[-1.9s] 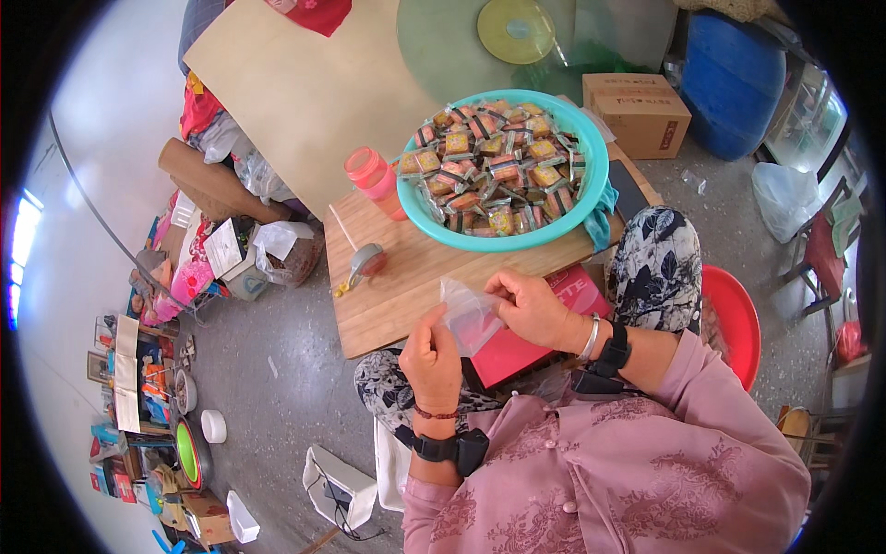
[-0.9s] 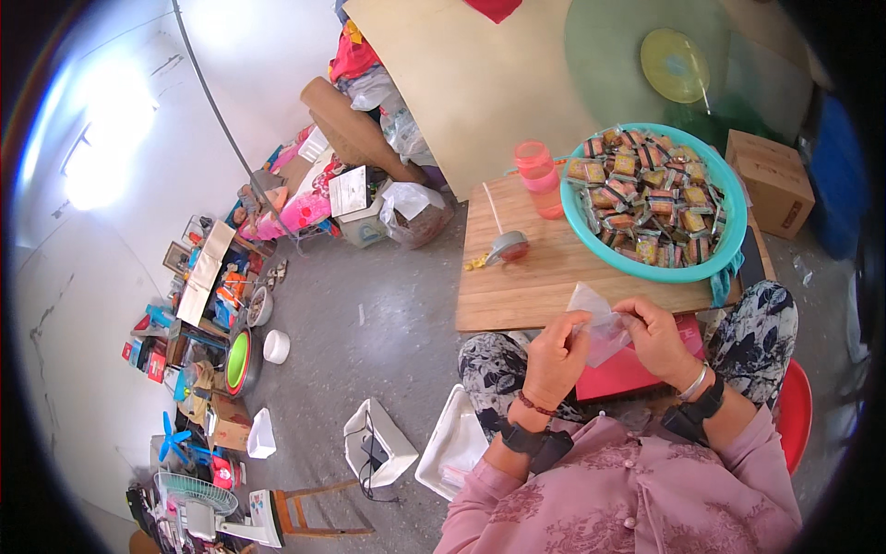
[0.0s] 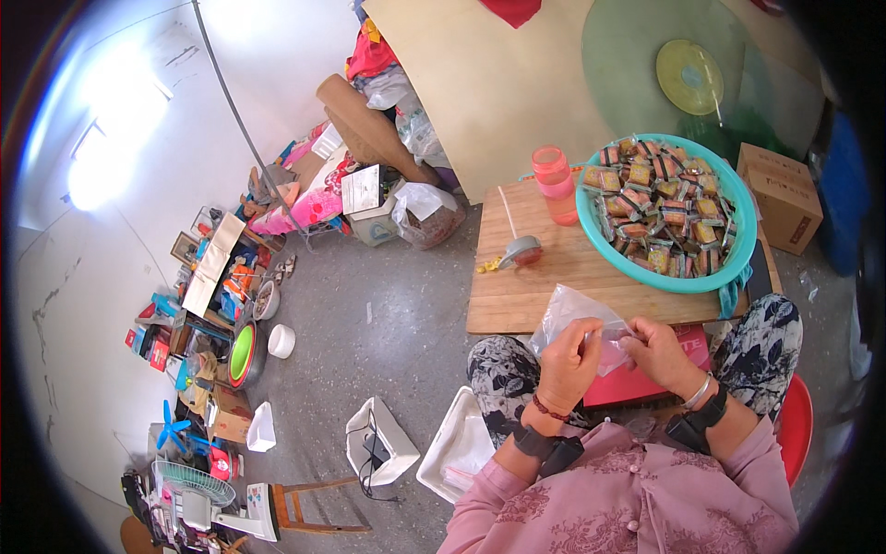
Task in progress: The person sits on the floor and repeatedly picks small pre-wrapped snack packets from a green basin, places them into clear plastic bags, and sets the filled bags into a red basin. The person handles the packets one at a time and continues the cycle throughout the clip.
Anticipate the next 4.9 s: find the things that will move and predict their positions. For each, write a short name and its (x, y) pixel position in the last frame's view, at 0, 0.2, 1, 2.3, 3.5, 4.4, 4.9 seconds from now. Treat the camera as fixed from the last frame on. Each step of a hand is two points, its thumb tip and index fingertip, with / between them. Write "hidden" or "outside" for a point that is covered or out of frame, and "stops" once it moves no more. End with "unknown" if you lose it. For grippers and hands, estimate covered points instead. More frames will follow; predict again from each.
clear plastic bag: (577, 321) (578, 321) (567, 312) (576, 297) (575, 285) (578, 291) (586, 297)
wrapped snack packet: (703, 233) (703, 233) (703, 233) (701, 240) hidden (571, 289) (574, 281)
left hand: (597, 333)/(599, 323) (596, 333)/(597, 323) (551, 310)/(553, 303) (571, 289)/(572, 285) (599, 299)/(600, 293) (604, 311)/(606, 306) (581, 301)/(576, 294)
right hand: (623, 343)/(622, 341) (626, 341)/(623, 342) (626, 329)/(630, 325) (691, 258)/(707, 239) (613, 328)/(607, 314) (598, 331)/(600, 331) (598, 328)/(596, 317)

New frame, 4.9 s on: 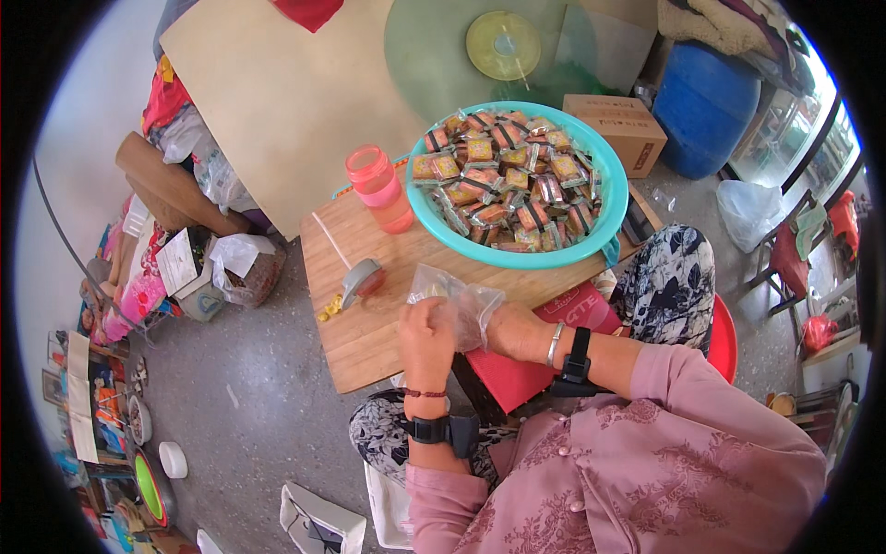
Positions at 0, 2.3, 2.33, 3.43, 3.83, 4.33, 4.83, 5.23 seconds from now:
wrapped snack packet: hidden hidden hidden hidden hidden (540, 212) (502, 295) hidden
left hand: (451, 311)/(442, 305) (498, 324)/(471, 297) (500, 325)/(471, 297) (472, 313)/(468, 299) (468, 314)/(461, 309) (469, 306)/(464, 304) (478, 309)/(469, 291) (481, 303)/(474, 288)
right hand: (480, 330)/(473, 319) (514, 309)/(520, 282) (515, 307)/(521, 280) (505, 310)/(503, 300) (534, 218)/(553, 204) (547, 227)/(556, 209) (517, 296)/(518, 286) (505, 316)/(492, 306)

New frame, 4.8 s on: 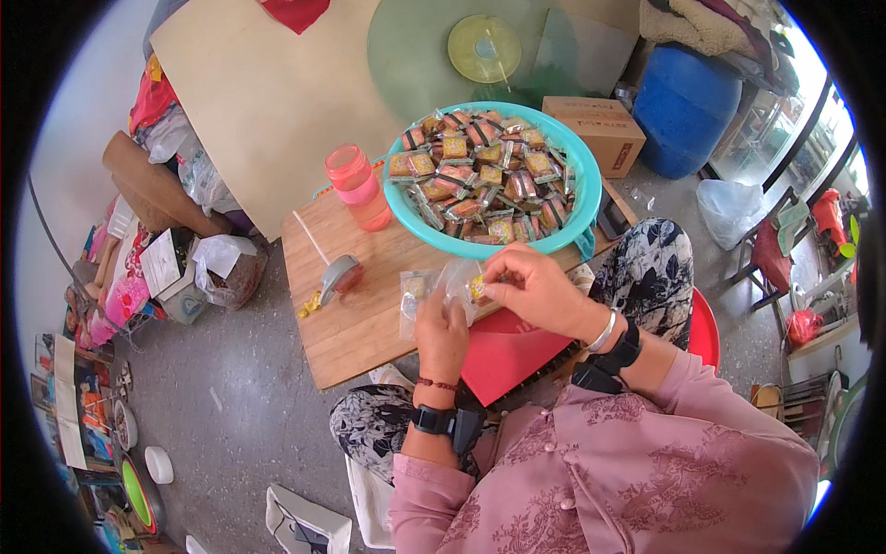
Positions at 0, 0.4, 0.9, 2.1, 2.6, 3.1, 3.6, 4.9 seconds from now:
clear plastic bag: (436, 292) (431, 293) (421, 299) (442, 304) (441, 306) (421, 305) (420, 306) (423, 318)
wrapped snack packet: (476, 287) hidden hidden (456, 305) (446, 317) (409, 313) (411, 320) (408, 332)
left hand: (454, 303)/(445, 286) (457, 297)/(450, 282) (463, 298)/(456, 279) (417, 323)/(404, 302) (419, 321)/(410, 294) (480, 327)/(460, 321) (471, 324)/(463, 320) (475, 330)/(466, 328)
right hand: (491, 287)/(492, 278) (480, 309)/(467, 299) (476, 316)/(473, 303) (472, 301)/(466, 292) (471, 321)/(454, 308) (461, 322)/(449, 308) (460, 315)/(449, 305) (458, 332)/(435, 326)

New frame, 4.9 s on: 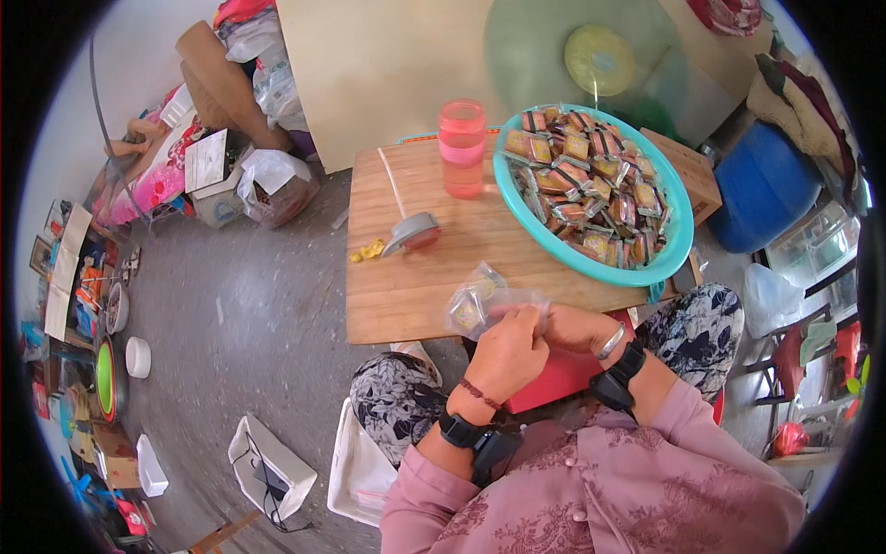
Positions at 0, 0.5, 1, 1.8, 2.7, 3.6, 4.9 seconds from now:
clear plastic bag: (487, 305) (479, 297) (490, 284) (504, 282) (505, 289) (493, 294) (491, 294)
wrapped snack packet: (483, 287) (481, 283) (480, 269) stops
wrapped snack packet: hidden hidden hidden hidden (560, 290) (531, 302) (516, 292)
left hand: (537, 336)/(529, 331) (502, 338)/(494, 327) (483, 311)/(474, 291) (523, 289)/(514, 265) (510, 290)/(507, 271) (530, 310)/(530, 292) (537, 317)/(541, 303)
right hand: (517, 331)/(494, 317) (498, 327)/(469, 308) (529, 304)/(518, 297) (575, 227)/(576, 212) (576, 296)/(583, 299) (553, 310)/(556, 300) (537, 334)/(538, 330)

